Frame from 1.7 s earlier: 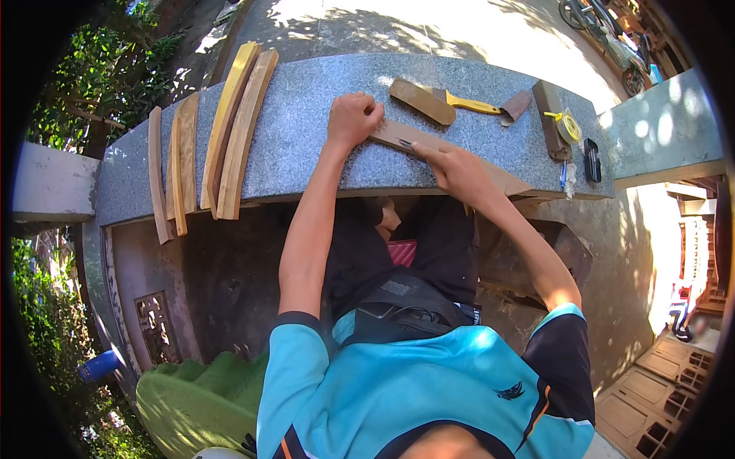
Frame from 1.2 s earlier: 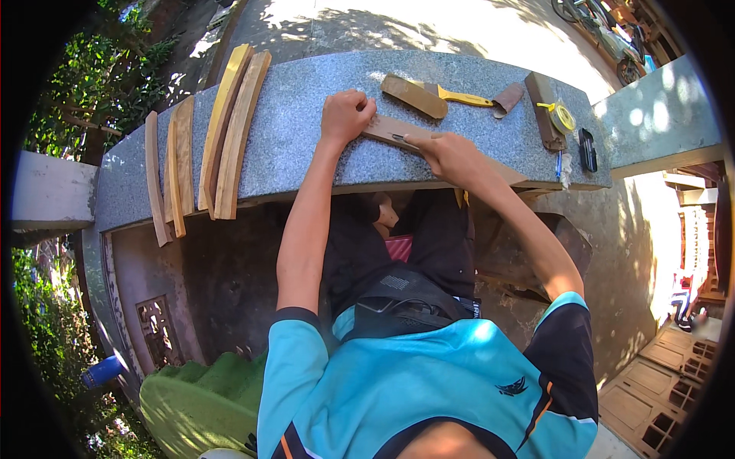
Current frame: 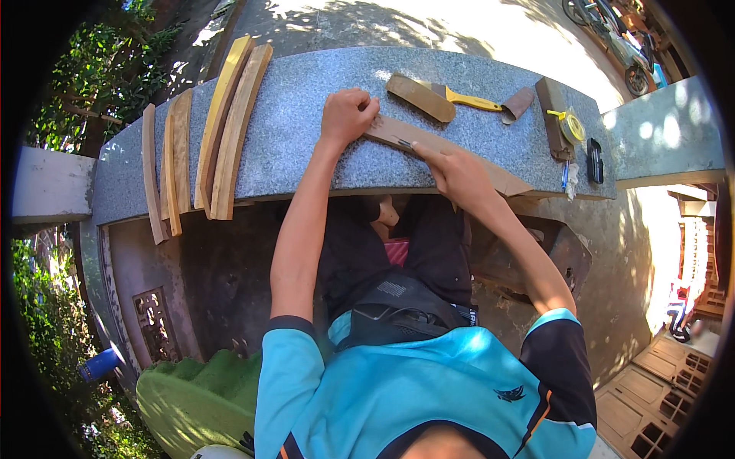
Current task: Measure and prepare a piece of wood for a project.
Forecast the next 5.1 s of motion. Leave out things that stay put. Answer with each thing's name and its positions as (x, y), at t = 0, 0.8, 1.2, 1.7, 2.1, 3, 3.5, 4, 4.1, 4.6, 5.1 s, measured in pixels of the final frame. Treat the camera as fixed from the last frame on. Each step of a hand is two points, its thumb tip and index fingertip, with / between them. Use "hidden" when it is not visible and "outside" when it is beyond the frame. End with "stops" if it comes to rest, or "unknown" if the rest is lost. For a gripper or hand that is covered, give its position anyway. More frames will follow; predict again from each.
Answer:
flat wooden plank with an angled end: (440, 150) (443, 151) (442, 155) (441, 151) (446, 148) (448, 147) (445, 158) (429, 143) (427, 143) (453, 87) (397, 28)
thin metal carving tool: (410, 145) (408, 140) (411, 149) (414, 140) (510, 147) (520, 145) (531, 147) (548, 151) stops
reddish-brown folded sandpaper: (518, 103) (518, 103) (518, 103) (518, 103) (518, 103) (518, 103) (507, 85) (362, 100) (337, 97) (345, 85) (335, 112)
left hand: (377, 100)/(365, 108) (376, 101)/(363, 111) (374, 101)/(361, 112) (371, 101)/(358, 111) (392, 144)/(377, 124) (381, 136)/(380, 122) (390, 123)/(392, 121) (375, 96)/(373, 94) (349, 96)/(344, 93) (343, 101)/(348, 84) (355, 133)/(340, 100)
right hand: (431, 165)/(416, 145) (426, 164)/(410, 142) (428, 167)/(414, 146) (431, 161)/(417, 139) (512, 160)/(507, 141) (530, 153)/(530, 143) (515, 104)/(514, 87) (468, 159)/(473, 125) (490, 169)/(495, 138) (513, 81)/(510, 10) outside

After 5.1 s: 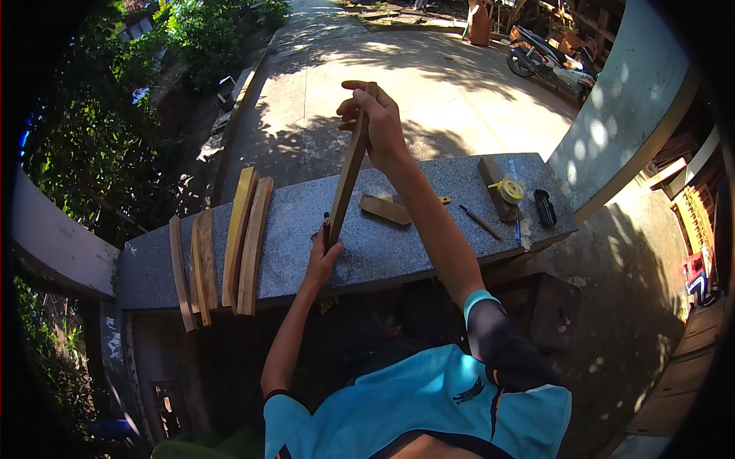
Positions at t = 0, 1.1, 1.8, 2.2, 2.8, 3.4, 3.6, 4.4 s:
flat wooden plank with an angled end: (350, 172) (332, 164) (347, 165) (359, 165) (358, 155) (352, 152) (347, 152) (344, 151)
reddish-brown folded sandpaper: (326, 229) (314, 211) (318, 215) (330, 194) stops
left hand: (342, 244)/(329, 219) (338, 225)/(319, 198) (349, 227)/(323, 198) (320, 190)/(331, 196) (336, 206)/(333, 185) (326, 175)/(341, 179) (322, 175)/(340, 180) (318, 175)/(338, 178)
right hand: (356, 93)/(357, 84) (331, 98)/(343, 103) (354, 101)/(368, 104) (371, 101)/(386, 104) (357, 99)/(370, 102) (351, 99)/(364, 104) (344, 99)/(356, 103) (338, 98)/(350, 100)

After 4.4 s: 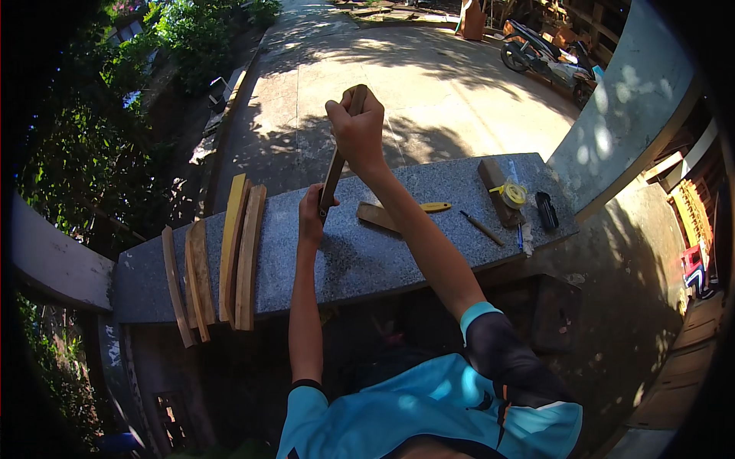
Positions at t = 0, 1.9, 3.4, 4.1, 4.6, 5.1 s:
flat wooden plank with an angled end: (338, 163) (332, 168) (329, 173) (358, 163) (393, 207) (406, 237)
reddish-brown folded sandpaper: (327, 202) (309, 218) (303, 207) (322, 188) (326, 213) (334, 233)
left hand: (310, 185)/(332, 187) (306, 209)/(315, 208) (303, 199)/(304, 194) (324, 193)/(322, 181) (330, 215)/(324, 207) (340, 235)/(325, 221)
right hand: (329, 105)/(342, 107) (322, 108)/(336, 112) (322, 115)/(347, 113) (365, 109)/(387, 111) (444, 162)/(458, 171) (460, 206)/(469, 204)

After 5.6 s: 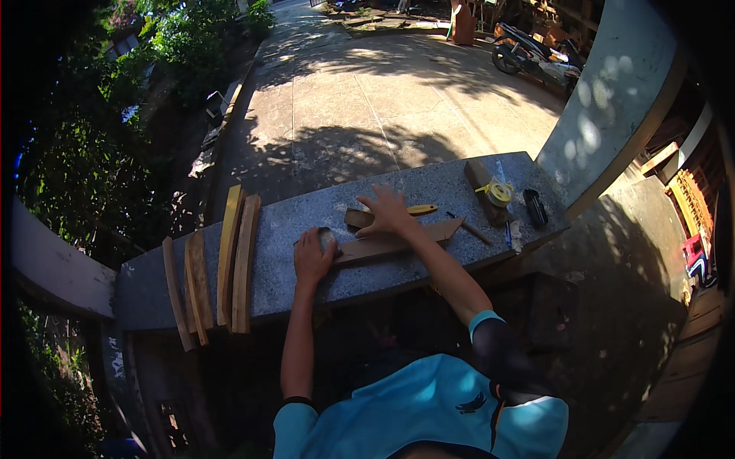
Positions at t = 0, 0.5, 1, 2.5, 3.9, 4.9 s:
flat wooden plank with an angled end: (396, 242) (396, 250) (390, 251) (318, 174) (330, 166) (332, 163)
reddish-brown folded sandpaper: (326, 240) (333, 245) (325, 237) (347, 214) (320, 110) (326, 87)
tan sanding block: (367, 220) (409, 212) (425, 213) stops
left hand: (334, 243)/(317, 229) (351, 262)/(332, 233) (345, 250)/(337, 240) (277, 111)/(295, 92) (300, 88)/(298, 63) (318, 100)/(318, 71)
right hand: (364, 224)/(367, 195) (403, 228)/(402, 203) (411, 230)/(411, 196) (355, 223)/(335, 189) (322, 95)/(305, 73) (302, 151)/(311, 89)

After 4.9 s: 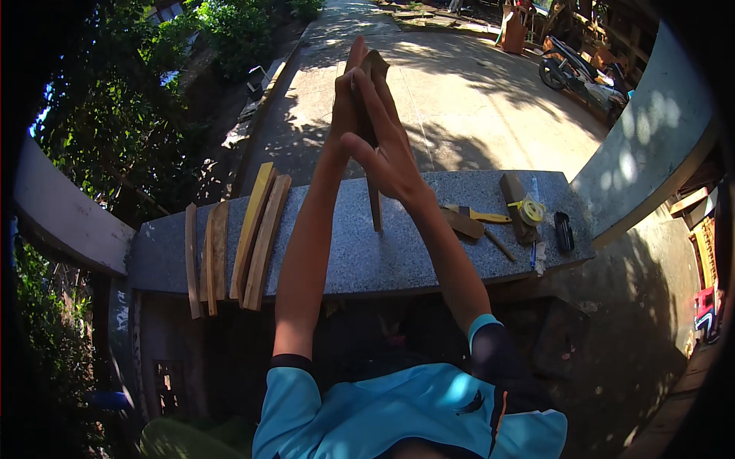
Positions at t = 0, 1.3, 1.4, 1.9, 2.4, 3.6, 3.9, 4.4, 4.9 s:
flat wooden plank with an angled end: (370, 155) (347, 164) (358, 166) (345, 166) (346, 167) (347, 151) (344, 162) (332, 166) (334, 167)
reddish-brown folded sandpaper: (374, 78) (399, 143) (380, 203) (371, 207) (364, 160) (355, 152) (367, 197) (333, 151) (334, 145)
left hand: (363, 90)/(366, 60) (329, 78)/(352, 73) (332, 76)/(356, 76) (303, 80)/(330, 76) (312, 90)/(342, 87) (301, 91)/(313, 92) (298, 85)/(313, 90) (311, 96)/(301, 99) (296, 99)/(304, 96)
right hand: (341, 141)/(358, 78) (394, 179)/(397, 139) (379, 212)/(380, 174) (372, 215)/(369, 174) (359, 199)/(354, 158) (352, 204)/(345, 145) (366, 219)/(360, 171) (346, 204)/(336, 139) (343, 210)/(333, 141)

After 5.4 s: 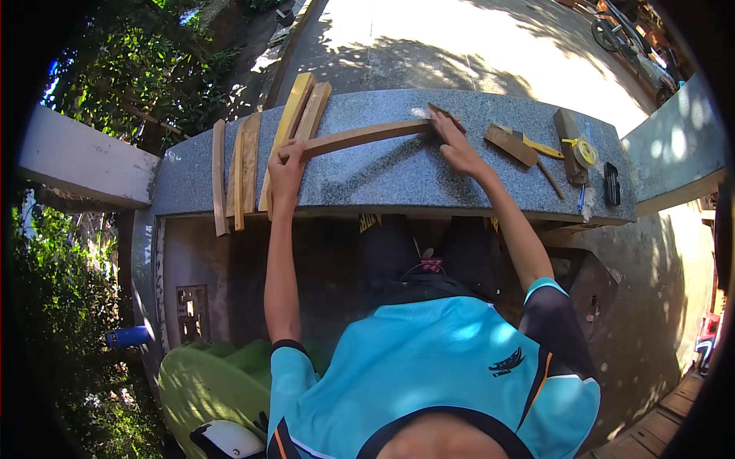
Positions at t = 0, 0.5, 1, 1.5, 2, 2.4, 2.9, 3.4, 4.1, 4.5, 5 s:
flat wooden plank with an angled end: (365, 134) (427, 129) (424, 128) (417, 112) (414, 115) (418, 112) (415, 111) (416, 120) (425, 118) (415, 74) (414, 84)
reddish-brown folded sandpaper: (447, 118) (417, 137) (461, 98) (404, 119) (445, 89) (459, 82) (404, 109) (451, 88) (424, 117) (473, 106) (439, 107)
left hand: (296, 141)/(300, 140) (393, 163)/(381, 147) (393, 157)/(380, 141) (387, 150)/(377, 136) (395, 143)/(384, 142) (390, 140)/(384, 130) (390, 143)/(390, 126) (405, 139)/(396, 128) (431, 136)/(418, 123) (428, 86)/(414, 77) (426, 104)/(418, 84)
right hand: (446, 148)/(435, 114) (434, 153)/(415, 132) (428, 119)/(428, 105) (408, 140)/(401, 118) (428, 115)/(423, 99) (435, 103)/(434, 87) (410, 121)/(406, 104) (437, 110)/(437, 92) (429, 131)/(425, 114) (471, 111)/(470, 99) (417, 116)/(416, 91)

